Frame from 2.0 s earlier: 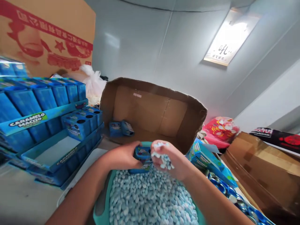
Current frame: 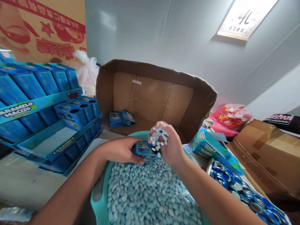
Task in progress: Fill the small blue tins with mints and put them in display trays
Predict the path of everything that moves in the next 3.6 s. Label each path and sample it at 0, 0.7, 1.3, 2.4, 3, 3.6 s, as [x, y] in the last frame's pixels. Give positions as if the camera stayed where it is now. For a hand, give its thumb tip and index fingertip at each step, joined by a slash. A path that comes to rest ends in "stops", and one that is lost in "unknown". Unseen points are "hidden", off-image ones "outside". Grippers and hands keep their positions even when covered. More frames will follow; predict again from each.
right hand: [160, 123]/[157, 129] [161, 124]/[159, 131] [163, 124]/[161, 130] [156, 125]/[155, 142] [156, 127]/[145, 133] [144, 140]/[141, 127]

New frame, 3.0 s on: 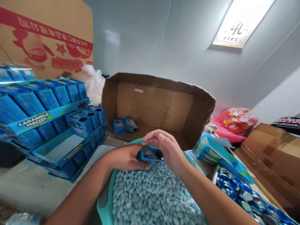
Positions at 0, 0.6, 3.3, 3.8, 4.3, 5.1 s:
small blue tin: [150, 156] [145, 155] [143, 153] [146, 156] [145, 156] [148, 155]
handful of pale blue mints: hidden hidden hidden [160, 143] [158, 151] [160, 147]
left hand: [152, 170]/[158, 160] [150, 169]/[154, 156] [142, 158]/[151, 139] [144, 171]/[156, 155] [147, 170]/[155, 155] [148, 171]/[155, 155]
right hand: [158, 134]/[148, 139] [148, 146]/[144, 134] unknown

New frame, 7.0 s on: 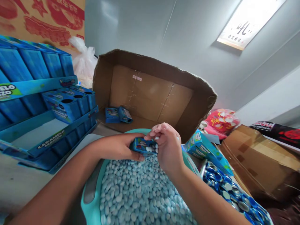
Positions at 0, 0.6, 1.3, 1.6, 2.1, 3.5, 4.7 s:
small blue tin: [144, 147] [144, 147] [144, 142] [145, 143] [144, 147] [145, 147] [90, 145]
handful of pale blue mints: [155, 142] [161, 144] hidden hidden hidden hidden hidden
left hand: [146, 161]/[153, 142] [146, 161]/[155, 145] [147, 154]/[151, 146] [148, 155]/[151, 146] [146, 158]/[150, 150] [145, 161]/[148, 150] [32, 165]/[24, 168]
right hand: [160, 122]/[155, 131] [166, 124]/[148, 128] [159, 126]/[141, 127] [163, 129]/[145, 122] [154, 132]/[139, 119] [149, 149]/[150, 144] [143, 160]/[141, 160]

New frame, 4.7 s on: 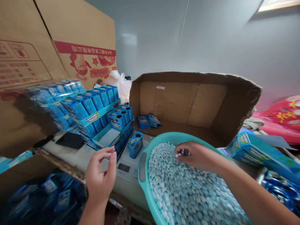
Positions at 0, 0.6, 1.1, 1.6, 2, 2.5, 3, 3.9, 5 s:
small blue tin: [135, 144] [135, 144] [135, 144] [134, 140] [163, 143] [160, 144] [139, 136] [134, 147] [134, 147]
left hand: [115, 153]/[112, 154] [77, 158]/[68, 160] [86, 162]/[81, 161] [137, 144]/[126, 132] [150, 149]/[168, 135] [149, 148]/[166, 135] [142, 140]/[139, 127] [187, 204]/[183, 197] [173, 179]/[179, 175]
right hand: [177, 158]/[176, 159] [178, 149]/[179, 151] [176, 170]/[171, 159] [172, 137]/[169, 142] [179, 132]/[169, 138] [178, 130]/[168, 139] unknown

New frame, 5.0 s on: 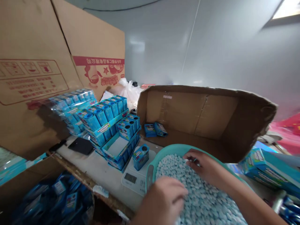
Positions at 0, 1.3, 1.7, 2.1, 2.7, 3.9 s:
left hand: [181, 197]/[187, 194] [176, 179]/[177, 181] [178, 180]/[180, 182] [142, 143]/[142, 143] [143, 145]/[143, 144] unknown
right hand: [186, 160]/[184, 162] [192, 183]/[182, 171] [194, 182]/[185, 177] [195, 181]/[186, 178] [195, 182]/[187, 179] [190, 174]/[189, 174]

